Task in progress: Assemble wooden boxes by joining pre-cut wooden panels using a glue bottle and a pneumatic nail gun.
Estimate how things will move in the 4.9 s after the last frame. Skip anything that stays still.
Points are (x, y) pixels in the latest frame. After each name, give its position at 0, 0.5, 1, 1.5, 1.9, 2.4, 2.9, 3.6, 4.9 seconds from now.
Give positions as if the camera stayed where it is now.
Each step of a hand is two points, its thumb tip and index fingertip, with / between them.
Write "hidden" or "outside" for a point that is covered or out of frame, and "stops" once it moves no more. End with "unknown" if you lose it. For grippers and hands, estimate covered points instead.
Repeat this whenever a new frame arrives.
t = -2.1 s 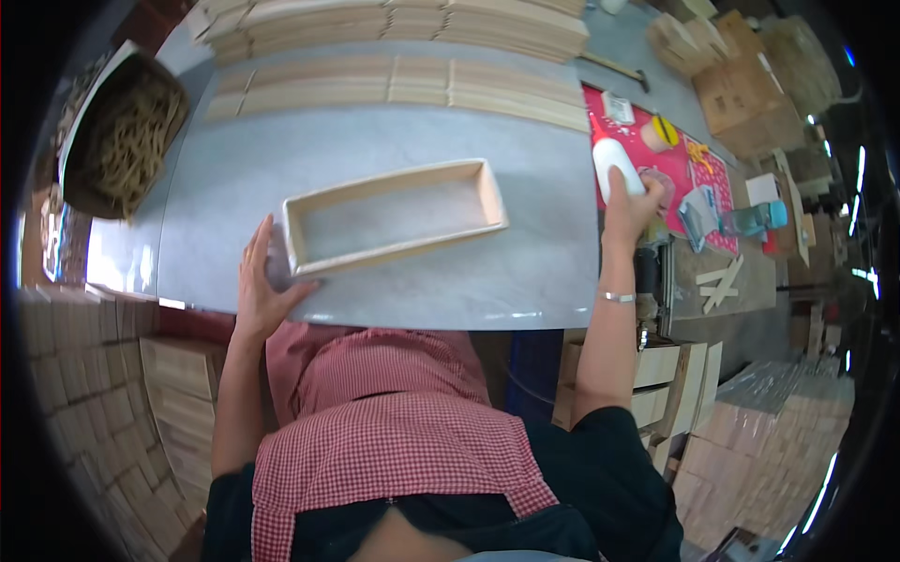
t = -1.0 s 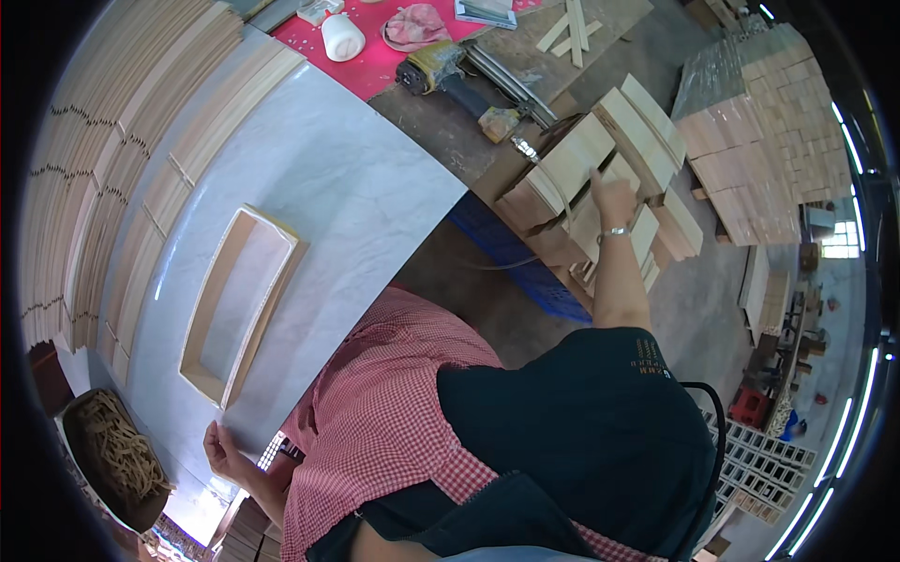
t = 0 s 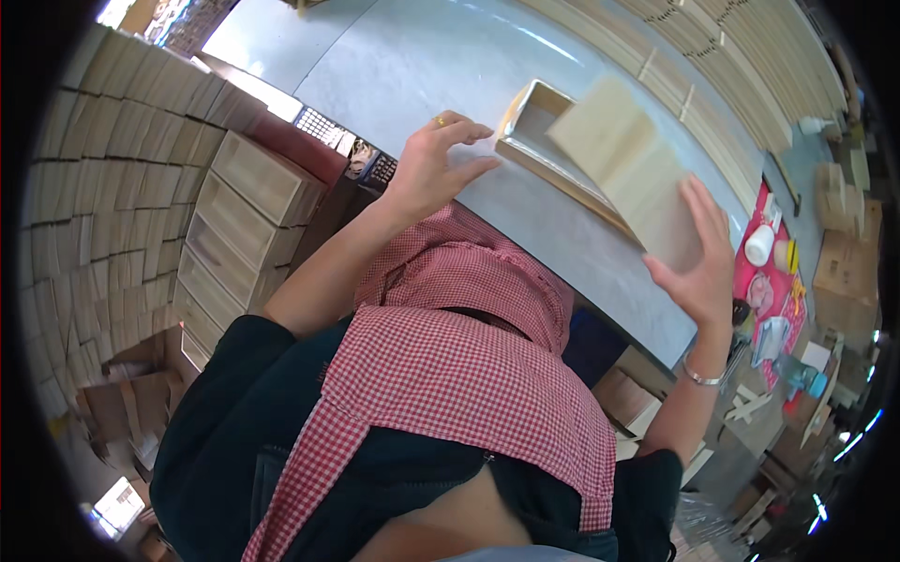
rectangular wooden box frame: (562, 152) (578, 182) (560, 173) (555, 172) (574, 187) (578, 187) (570, 182) (566, 173) (586, 190)
flat wooden base panel: (629, 171) (585, 149) (578, 148) (575, 145) (595, 162) (602, 168) (594, 163) (583, 163) (602, 166)
left hand: (486, 161)/(486, 136) (500, 147)/(497, 129) (499, 143)/(495, 132) (497, 146)/(491, 133) (490, 139)/(482, 125) (479, 137)/(470, 125) (471, 135)/(465, 121) (460, 136)/(455, 122) (483, 141)/(475, 122)
right hand: (656, 254)/(688, 181) (633, 209)/(635, 136) (624, 211)/(629, 146) (617, 193)/(625, 141) (682, 260)/(683, 254) (664, 260)/(666, 258) (654, 243)/(655, 243) (659, 202)/(653, 200) (659, 261)/(662, 257)

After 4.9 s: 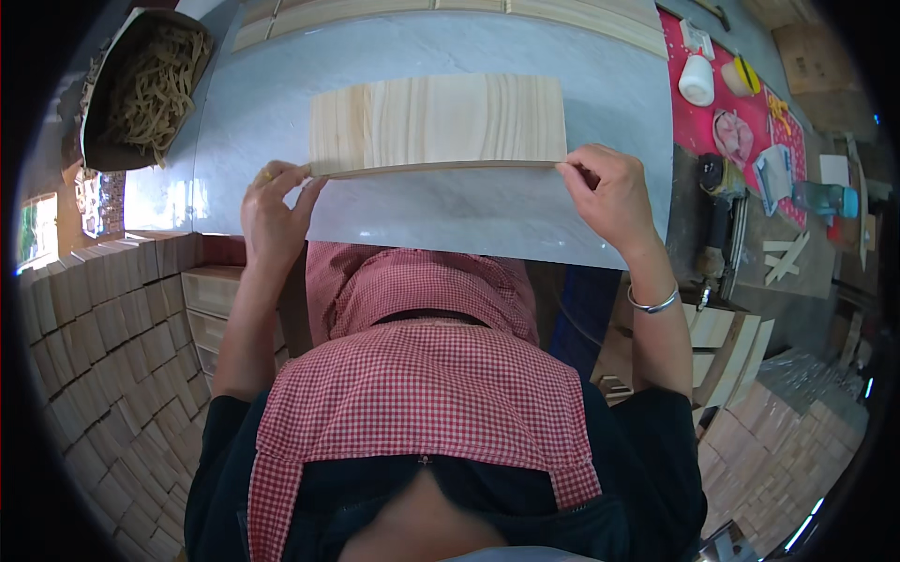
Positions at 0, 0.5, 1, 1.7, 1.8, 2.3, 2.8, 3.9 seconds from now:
rectangular wooden box frame: (439, 155) (422, 145) (432, 142) (438, 141) (441, 141) (464, 151) (490, 139) (484, 129)
flat wooden base panel: (437, 122) (427, 119) (434, 119) (439, 117) (440, 118) (455, 116) (478, 110) (480, 102)
yellow pneumatic nail gun: (720, 214) (722, 198) (736, 197) (653, 205) (653, 204) (670, 202) (628, 186) (579, 166)
left hand: (317, 182)/(304, 171) (528, 152)/(520, 91) (538, 146)/(523, 111) (548, 147)/(540, 94) (545, 149)/(536, 99) (388, 164)/(386, 113) (424, 156)/(407, 114) (425, 169)/(416, 116)
right hand: (570, 172)/(572, 167) (703, 215)/(730, 208) (714, 209)/(724, 219) (638, 217)/(653, 220) (636, 222)/(650, 228) (655, 216)/(668, 225) (612, 206)/(633, 201) (571, 198)/(599, 194)

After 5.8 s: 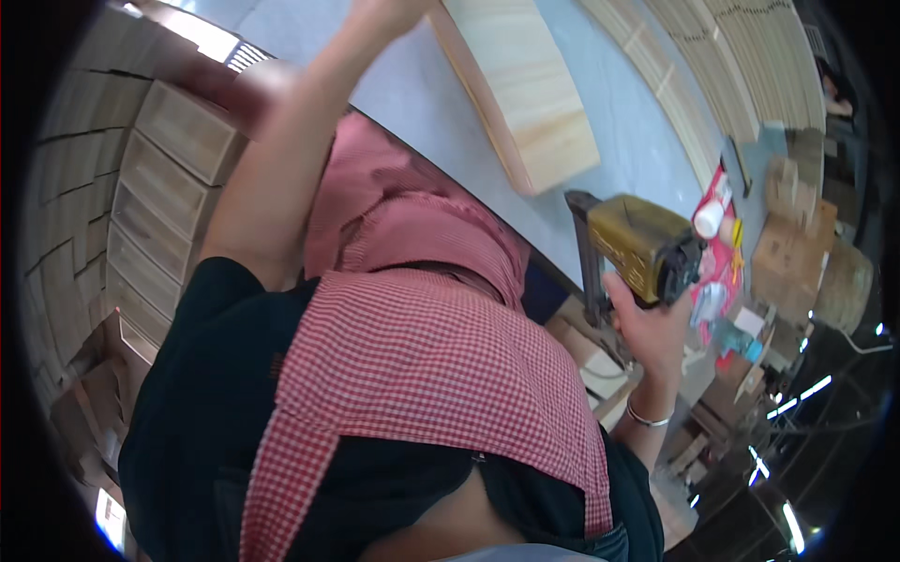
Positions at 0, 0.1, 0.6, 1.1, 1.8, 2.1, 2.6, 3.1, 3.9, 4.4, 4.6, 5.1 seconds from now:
rectangular wooden box frame: (498, 98) (499, 106) (497, 107) (490, 105) (495, 113) (500, 115) (500, 105) (501, 109) (527, 131) stops
flat wooden base panel: (517, 81) (518, 90) (516, 92) (510, 91) (516, 99) (520, 101) (521, 91) (523, 95) (538, 107) (529, 109) stops
yellow pneumatic nail gun: (633, 253) (622, 255) (596, 265) (616, 258) (641, 223) (641, 228) (616, 256) (620, 239) (643, 273) (661, 258) (670, 252) (665, 245)
left hand: outside outside outside outside outside (406, 1)/(434, 8) outside outside (523, 141)/(583, 95) (566, 156)/(593, 95) (555, 149)/(578, 91) (560, 148)/(582, 93)
right hand: (608, 279)/(630, 256) (595, 282)/(612, 266) (566, 284)/(586, 264) (592, 277)/(610, 255) (619, 251)/(637, 227) (614, 254)/(633, 231) (594, 281)/(620, 258) (596, 267)/(615, 245) (628, 285)/(638, 276) (645, 267)/(653, 264) (650, 262)/(655, 262) (648, 252)/(650, 255)

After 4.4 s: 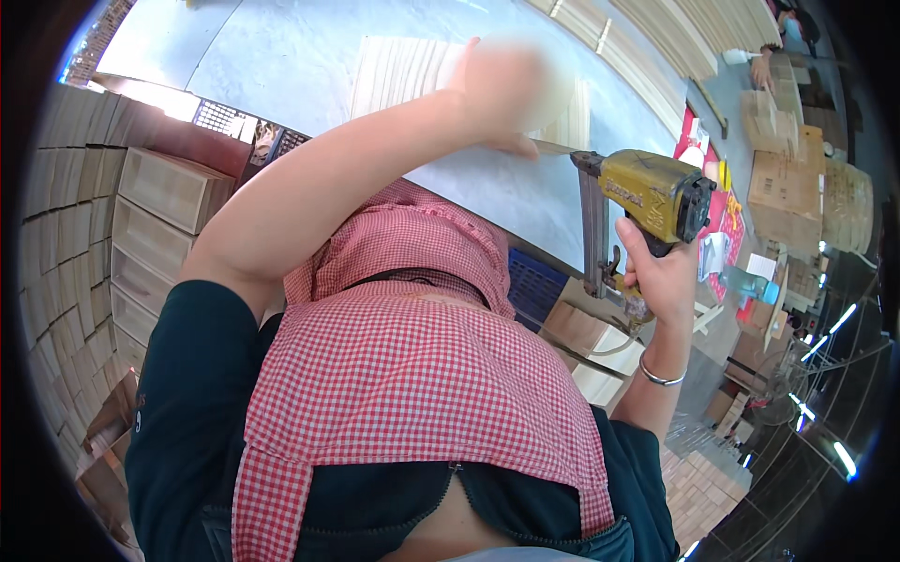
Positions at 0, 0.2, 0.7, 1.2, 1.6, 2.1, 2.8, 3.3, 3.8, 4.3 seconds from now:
rectangular wooden box frame: (471, 118) (473, 115) (470, 118) (475, 119) (478, 119) (450, 111) (444, 99) (444, 98) (447, 101) (450, 104)
flat wooden base panel: (471, 91) (473, 90) (470, 94) (479, 87) (481, 88) (449, 80) (441, 69) (438, 71) (447, 75) (456, 79)
yellow pneumatic nail gun: (641, 205) (649, 195) (640, 188) (602, 176) (579, 157) (552, 140) (446, 115) (421, 53) (422, 44) (701, 174)
left hand: (520, 128)/(531, 61) (507, 124)/(515, 62) (512, 122)/(520, 62) (429, 107)/(451, 34) (423, 111)/(451, 33) (397, 83)/(393, 22) (405, 133)/(384, 28) (396, 134)/(382, 34) unknown
right hand: (624, 217)/(636, 214) (629, 211)/(636, 212) (624, 202)/(630, 206) (587, 196)/(601, 197) (562, 191)/(580, 188) (542, 180)/(566, 159) (451, 167)/(480, 133) (449, 107)/(477, 80) (449, 94)/(478, 75) (681, 185)/(690, 185)

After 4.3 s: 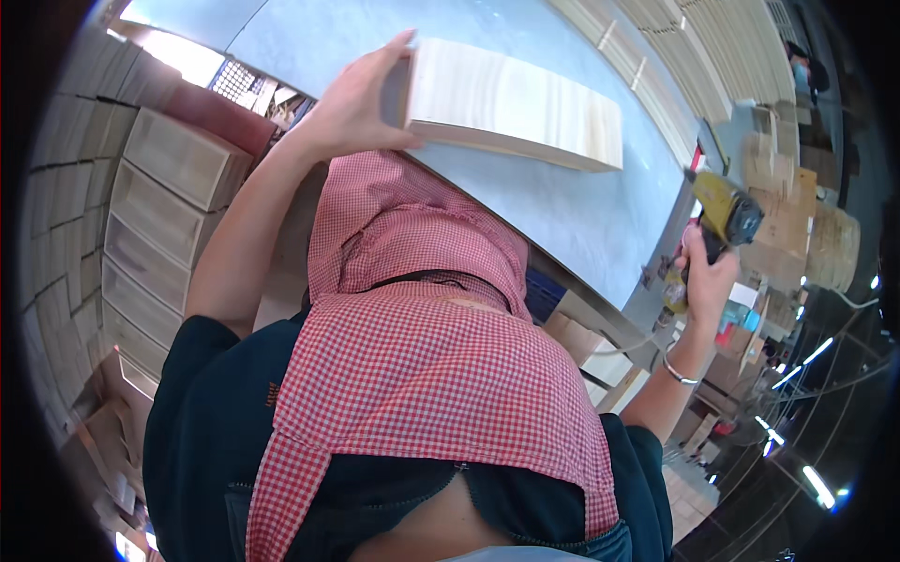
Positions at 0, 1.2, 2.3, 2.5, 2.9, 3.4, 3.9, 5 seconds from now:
rectangular wooden box frame: (506, 124) (363, 58) (364, 62) (374, 60) (358, 36) (361, 18) stops
flat wooden base panel: (516, 101) (377, 58) (380, 60) (386, 56) (372, 40) (368, 20) stops
yellow pneumatic nail gun: (714, 225) (668, 291) stops
left hand: (408, 136)/(412, 34) (393, 14)/(381, 10) (409, 12)/(403, 12) (409, 11)/(404, 8) (423, 14)/(429, 5) (473, 47)/outside (478, 45)/outside (479, 35)/outside
right hand: (694, 229)/(699, 228) (569, 91)/(577, 77) outside/(468, 8) outside/(471, 8) (483, 42)/(474, 56) (471, 59)/(470, 69) (493, 34)/(493, 42) (490, 44)/(484, 48)

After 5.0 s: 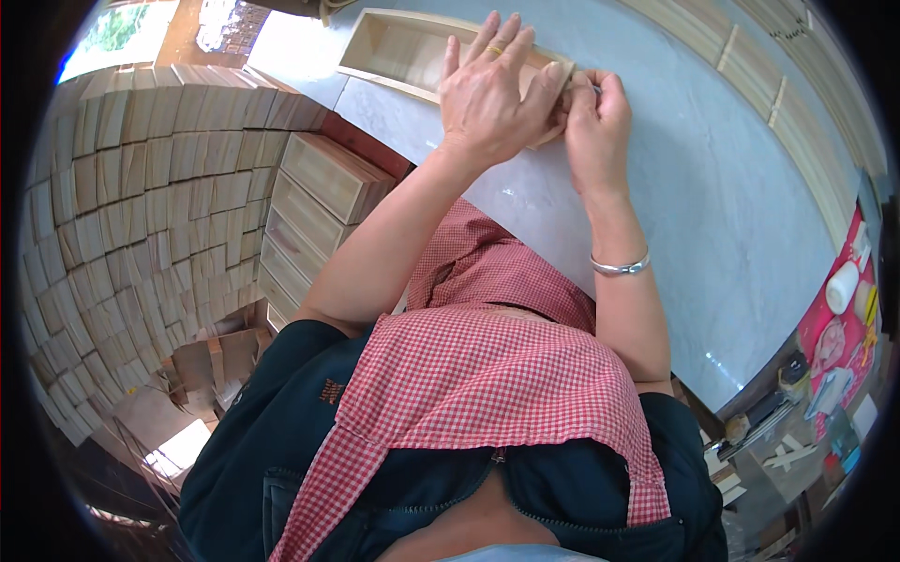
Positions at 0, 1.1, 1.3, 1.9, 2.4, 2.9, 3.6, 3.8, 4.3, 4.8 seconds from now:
rectangular wooden box frame: (453, 73) (356, 152) (264, 273) (300, 314) (302, 315) (292, 300) hidden hidden hidden hidden
flat wooden base panel: (444, 76) (345, 166) (264, 278) (302, 314) (305, 314) hidden hidden hidden hidden hidden
long grooved wooden strip: (720, 63) (720, 63) (720, 63) (720, 63) (720, 63) (720, 63) (674, 46) (671, 51) (682, 51) (686, 77)
left hand: (560, 81)/(529, 35) (357, 221)/(349, 197) (284, 305)/(282, 300) (309, 340)/(308, 336) (314, 339)/(310, 335) (291, 318)/(292, 315) (460, 43)/outside outside outside (471, 30)/(485, 14)
right hand: (580, 87)/(577, 91) (481, 195)/(488, 198) (480, 206)/(487, 209) (437, 238)/(447, 239) (460, 254)/(467, 252) (707, 178)/(714, 161) (791, 206)/(802, 185) (799, 223)/(809, 215) (809, 266)/(818, 262) (784, 246)/(796, 213)

